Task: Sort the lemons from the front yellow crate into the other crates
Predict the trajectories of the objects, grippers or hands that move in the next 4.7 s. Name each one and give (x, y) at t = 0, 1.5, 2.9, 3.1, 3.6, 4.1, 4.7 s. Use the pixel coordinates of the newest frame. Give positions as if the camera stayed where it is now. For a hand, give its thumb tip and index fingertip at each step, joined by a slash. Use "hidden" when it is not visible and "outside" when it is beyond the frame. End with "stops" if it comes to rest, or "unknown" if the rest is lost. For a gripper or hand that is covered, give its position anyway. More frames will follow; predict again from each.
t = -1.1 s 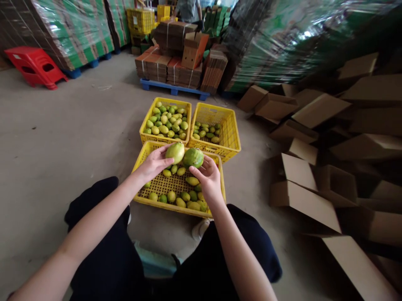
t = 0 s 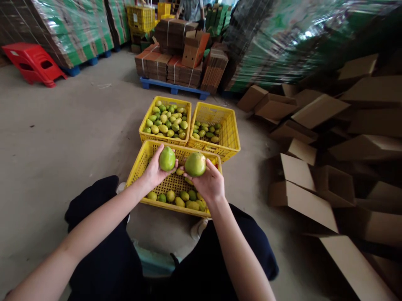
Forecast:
large green lemon: hidden (169, 198) (166, 170) (175, 163) (178, 162) (180, 165) (172, 159)
light green lemon: hidden hidden (183, 162) (194, 145) (199, 168) (203, 167) (186, 171)
right hand: (205, 156)/(191, 158) (170, 166)/(167, 168) (181, 158)/(180, 160) (188, 147)/(193, 150) (190, 175)/(199, 158) (203, 174)/(201, 162) (189, 163)/(182, 171)

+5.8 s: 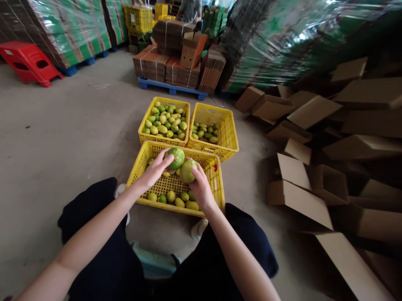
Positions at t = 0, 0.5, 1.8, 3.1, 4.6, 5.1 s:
large green lemon: (175, 158) (175, 159) (168, 158) (172, 163) (150, 160) (157, 163)
light green lemon: (189, 171) (192, 169) (197, 172) (192, 167) (175, 163) hidden
left hand: (177, 156)/(175, 151) (184, 167)/(176, 151) (164, 148)/(173, 151) (177, 178)/(178, 152) (146, 153)/(149, 149) (154, 156)/(157, 153)
right hand: (191, 167)/(186, 160) (184, 172)/(192, 164) (201, 159)/(195, 165) (184, 177)/(194, 160) (177, 146)/(174, 146) (175, 165)/(174, 168)

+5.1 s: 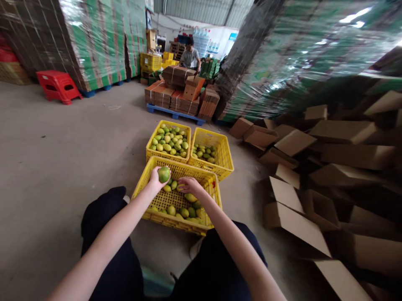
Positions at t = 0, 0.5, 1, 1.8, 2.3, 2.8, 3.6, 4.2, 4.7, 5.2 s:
large green lemon: (164, 174) (163, 195) (202, 155) hidden hidden hidden hidden hidden hidden hidden
bumpy oblong yellow-green lemon: (171, 211) (171, 211) (171, 211) (171, 211) (185, 199) (202, 184) (251, 185) (199, 200) (197, 172) (202, 171)
round yellow-green lemon: (162, 214) (162, 214) (162, 214) (162, 214) (162, 214) (162, 214) (170, 193) (178, 186) (181, 169) (185, 168)
left hand: (162, 168)/(164, 165) (164, 184)/(165, 186) (194, 143)/(196, 147) (166, 197)/(168, 197) (166, 206)/(167, 205) (167, 192)/(166, 194) (177, 196)/(169, 190) (179, 182)/(182, 191) (185, 166)/(184, 163) (183, 163)/(187, 170)
right hand: (179, 177)/(178, 180) (190, 184)/(188, 183) (190, 192)/(189, 194) (187, 198)/(184, 197) (165, 210)/(166, 208) (196, 191)/(200, 183) (252, 185)/(235, 181) (187, 200)/(193, 193) (197, 174)/(196, 172) (206, 172)/(199, 171)

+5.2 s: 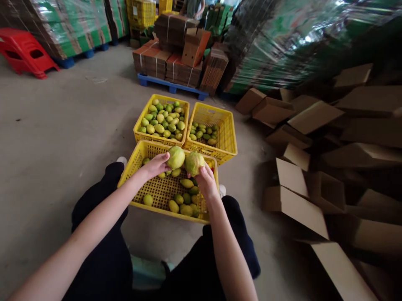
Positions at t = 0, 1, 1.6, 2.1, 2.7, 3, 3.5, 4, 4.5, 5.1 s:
bumpy oblong yellow-green lemon: (195, 163) (191, 160) (187, 168) (180, 168) (175, 175) (200, 165) (194, 166) (195, 167) (196, 165) (195, 163)
round yellow-green lemon: (175, 157) (174, 151) (163, 153) (171, 158) (179, 163) (175, 156) (176, 160) (176, 161) (177, 160) (176, 157)
left hand: (169, 153)/(178, 159) (168, 150)/(169, 147) (162, 144)/(173, 151) (184, 177)/(188, 155) (177, 160)/(179, 164) (180, 167)/(175, 148) (180, 170)/(179, 154) (178, 169)/(175, 155) (178, 173)/(175, 151) (174, 161)/(173, 150)
right hand: (200, 165)/(192, 161) (192, 169)/(194, 160) (193, 164)/(186, 163) (181, 172)/(185, 158) (169, 179)/(173, 169) (191, 167)/(199, 158) (182, 171)/(195, 158) (196, 164)/(191, 162) (195, 165)/(196, 160) (201, 163)/(197, 163)

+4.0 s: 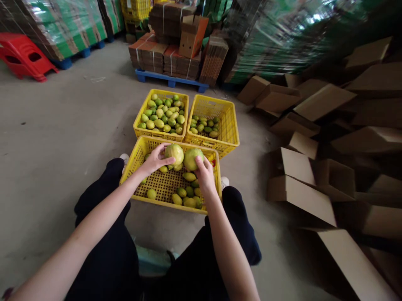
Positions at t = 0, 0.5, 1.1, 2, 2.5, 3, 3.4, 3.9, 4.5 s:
round yellow-green lemon: (174, 154) (175, 153) (175, 150) (167, 154) (172, 154) (173, 154) (174, 153) (174, 163) (179, 158)
left hand: (177, 162)/(173, 148) (177, 165)/(173, 144) (172, 154)/(172, 143) (165, 145)/(175, 140) (166, 148)/(180, 152) (169, 143)/(179, 154) (178, 166)/(172, 145) (179, 160)/(183, 156) (183, 162)/(183, 156)
right hand: (193, 155)/(190, 154) (193, 156)/(195, 151) (199, 154)/(196, 155) (199, 153)/(194, 157) (200, 153)/(190, 155) (192, 154)/(187, 158) (189, 159)/(201, 147) unknown

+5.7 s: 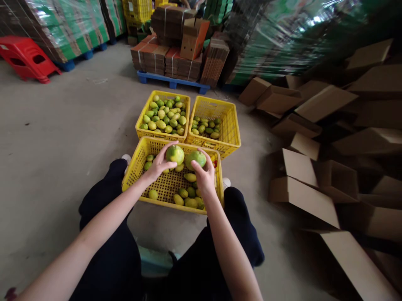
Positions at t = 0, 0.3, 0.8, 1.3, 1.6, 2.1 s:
bumpy oblong yellow-green lemon: (195, 161) (192, 167) (194, 167) (190, 168) (189, 167) (187, 168)
round yellow-green lemon: (175, 156) (168, 161) stops
left hand: (177, 161)/(178, 143) (166, 149)/(175, 150) (166, 149)/(170, 147) (166, 151)/(172, 144) stops
right hand: (192, 161)/(198, 151) (199, 155)/(192, 155) (200, 157)/(199, 154) (196, 158)/(196, 156) (201, 156)/(194, 155) (201, 155)/(191, 157)

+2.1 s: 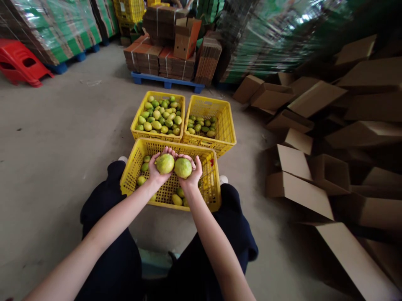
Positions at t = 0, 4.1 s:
left hand: (161, 153)/(165, 144) (161, 178)/(161, 179)
right hand: (196, 155)/(186, 157) (170, 199)/(170, 195)

